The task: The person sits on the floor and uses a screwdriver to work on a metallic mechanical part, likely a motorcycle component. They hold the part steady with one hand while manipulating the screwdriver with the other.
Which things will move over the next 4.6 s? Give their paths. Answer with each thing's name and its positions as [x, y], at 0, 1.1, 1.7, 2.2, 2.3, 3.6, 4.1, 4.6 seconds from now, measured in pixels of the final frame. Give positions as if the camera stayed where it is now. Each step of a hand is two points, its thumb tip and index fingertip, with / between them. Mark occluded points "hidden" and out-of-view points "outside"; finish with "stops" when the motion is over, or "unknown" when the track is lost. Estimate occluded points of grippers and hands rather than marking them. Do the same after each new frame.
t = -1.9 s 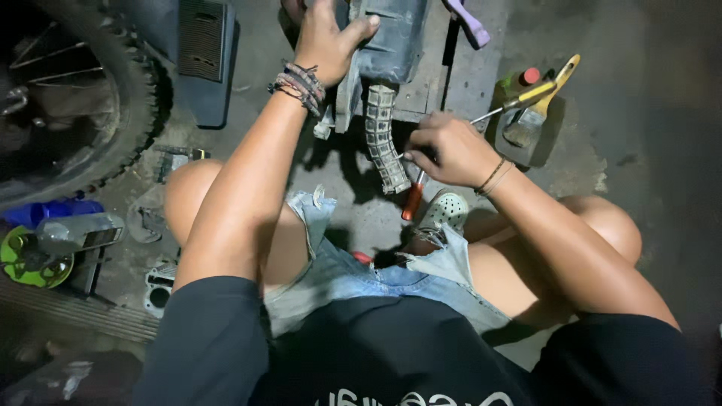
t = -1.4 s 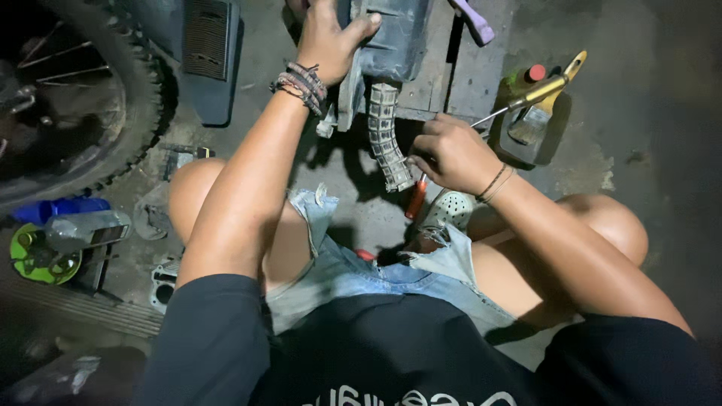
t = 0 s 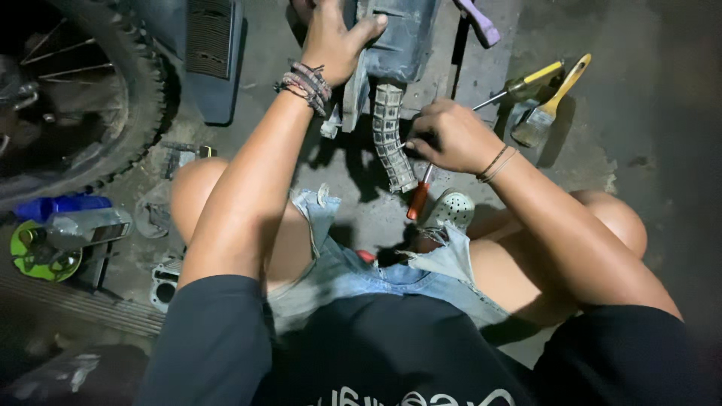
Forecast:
yellow-handled screwdriver: [485, 104] [485, 117] [483, 117] [499, 120] [504, 120] [490, 121] [502, 123] [498, 124]
gray air filter housing with ribbed hose: [391, 45] [392, 45] [393, 42] [393, 44] [393, 46] [394, 44] [394, 40] [395, 22]
right hand: [407, 146]/[413, 140] [404, 145]/[411, 140] [401, 150]/[411, 145] [407, 150]/[423, 146] [407, 149]/[424, 147] [405, 155]/[411, 151] [411, 159]/[422, 154] [410, 159]/[419, 154]

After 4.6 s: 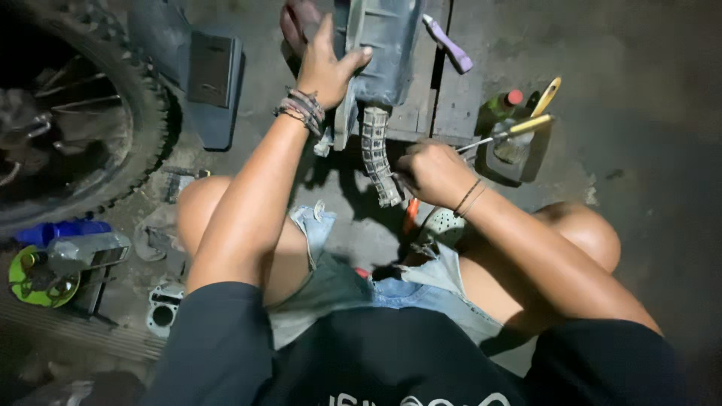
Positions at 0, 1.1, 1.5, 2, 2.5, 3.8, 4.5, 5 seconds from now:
yellow-handled screwdriver: [476, 144] [477, 122] [479, 118] [483, 118] [474, 150] [474, 159] [470, 152] [468, 154]
gray air filter housing with ribbed hose: [379, 60] [402, 32] [403, 29] [404, 21] [397, 36] [397, 47] [397, 40] [396, 40]
left hand: [367, 51]/[335, 20] [392, 53]/[357, 28] [390, 57]/[351, 16] [383, 50]/[348, 17] [380, 47]/[352, 15] [380, 49]/[355, 25] [380, 48]/[356, 36] [379, 46]/[356, 25]
right hand: [398, 178]/[406, 174] [426, 88]/[422, 85] [434, 80]/[431, 73] [438, 82]/[433, 82] [407, 126]/[406, 120] [404, 135]/[403, 135] [400, 122]/[409, 128] [412, 129]/[412, 132]

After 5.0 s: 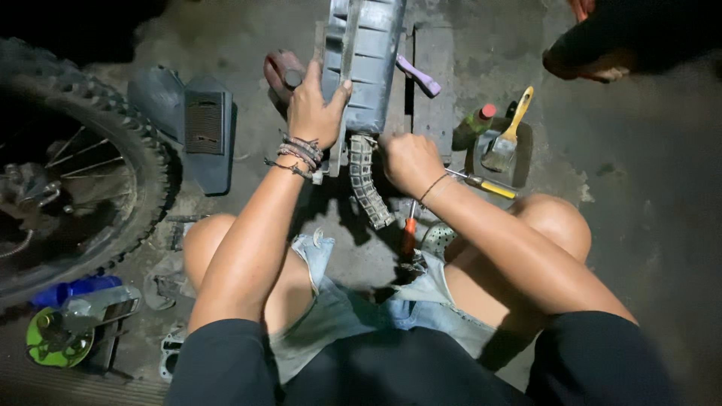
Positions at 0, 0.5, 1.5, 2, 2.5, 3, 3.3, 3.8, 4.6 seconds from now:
gray air filter housing with ribbed hose: [363, 74] [363, 79] [363, 85] [363, 86] [363, 87] [362, 87] [362, 89] [360, 94] [360, 94]
right hand: [392, 153]/[392, 156] [383, 149]/[392, 156] [383, 161]/[390, 165] [395, 166]/[393, 165] [388, 162]/[394, 165] [380, 158]/[395, 169] [379, 153]/[389, 142] [385, 157]/[378, 143] [387, 160]/[382, 151]

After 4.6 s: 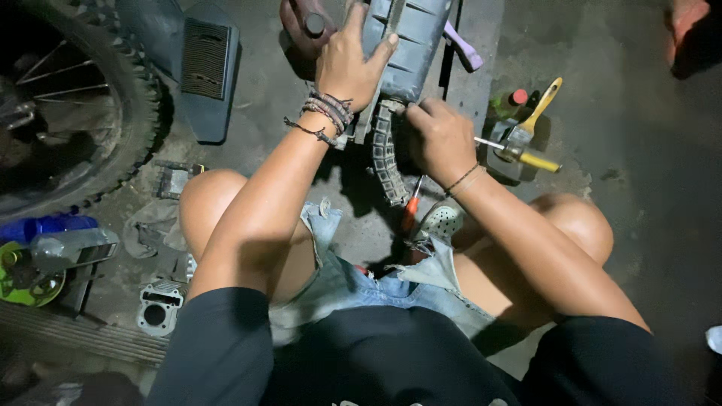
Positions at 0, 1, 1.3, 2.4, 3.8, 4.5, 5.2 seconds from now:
right hand: [415, 132]/[412, 121] [411, 121]/[404, 106] [416, 126]/[409, 119] [419, 128]/[412, 117] [421, 125]/[403, 109] [421, 129]/[408, 113] [418, 127]/[399, 108]

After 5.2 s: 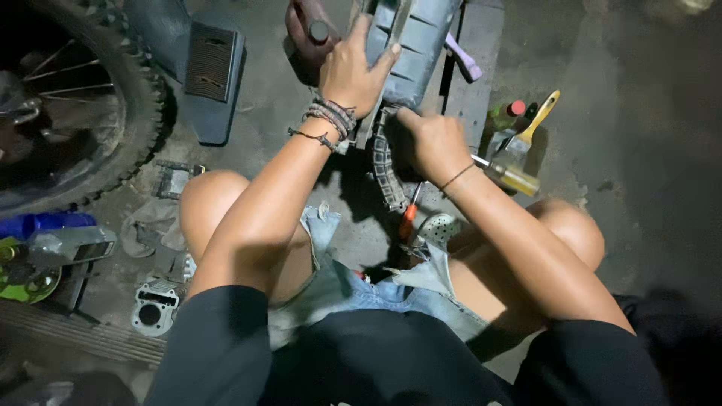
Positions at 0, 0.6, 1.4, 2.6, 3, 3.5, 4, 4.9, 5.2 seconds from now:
yellow-handled screwdriver: [472, 156] [471, 158] [469, 151] [476, 143] [479, 142] [478, 157] [475, 159] [479, 154] [469, 159]
right hand: [419, 133]/[400, 114] [415, 145]/[407, 130] [417, 134]/[415, 123] [420, 124]/[399, 109] [423, 131]/[398, 110] [426, 134]/[414, 122] [427, 137]/[418, 125] [426, 134]/[421, 125] [421, 143]/[414, 133]

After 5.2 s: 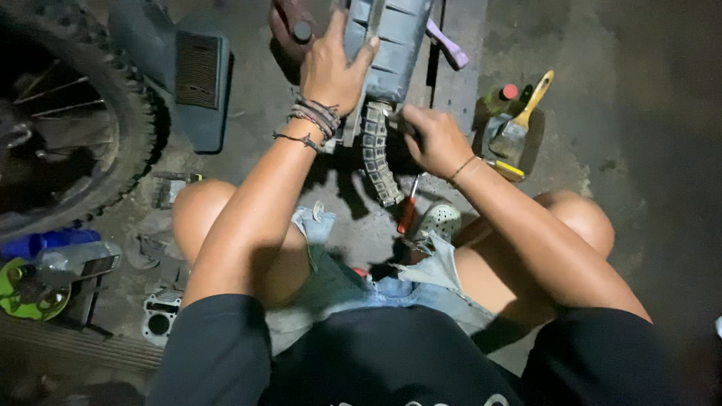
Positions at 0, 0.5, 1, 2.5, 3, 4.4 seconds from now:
yellow-handled screwdriver: [460, 150] [456, 150] [455, 155] [461, 156] [455, 157] [396, 201]
gray air filter housing with ribbed hose: [386, 51] [386, 50] [386, 53] [386, 64] [385, 66] [384, 52]
left hand: [376, 42]/[354, 26] [376, 41]/[351, 21] [376, 40]/[353, 31] [374, 41]/[357, 11] [372, 43]/[355, 14] [373, 41]/[352, 21]
right hand: [411, 137]/[403, 128] [413, 138]/[397, 125] [406, 146]/[403, 135] [409, 127]/[410, 125] [407, 124]/[404, 124] [394, 134]/[392, 122]

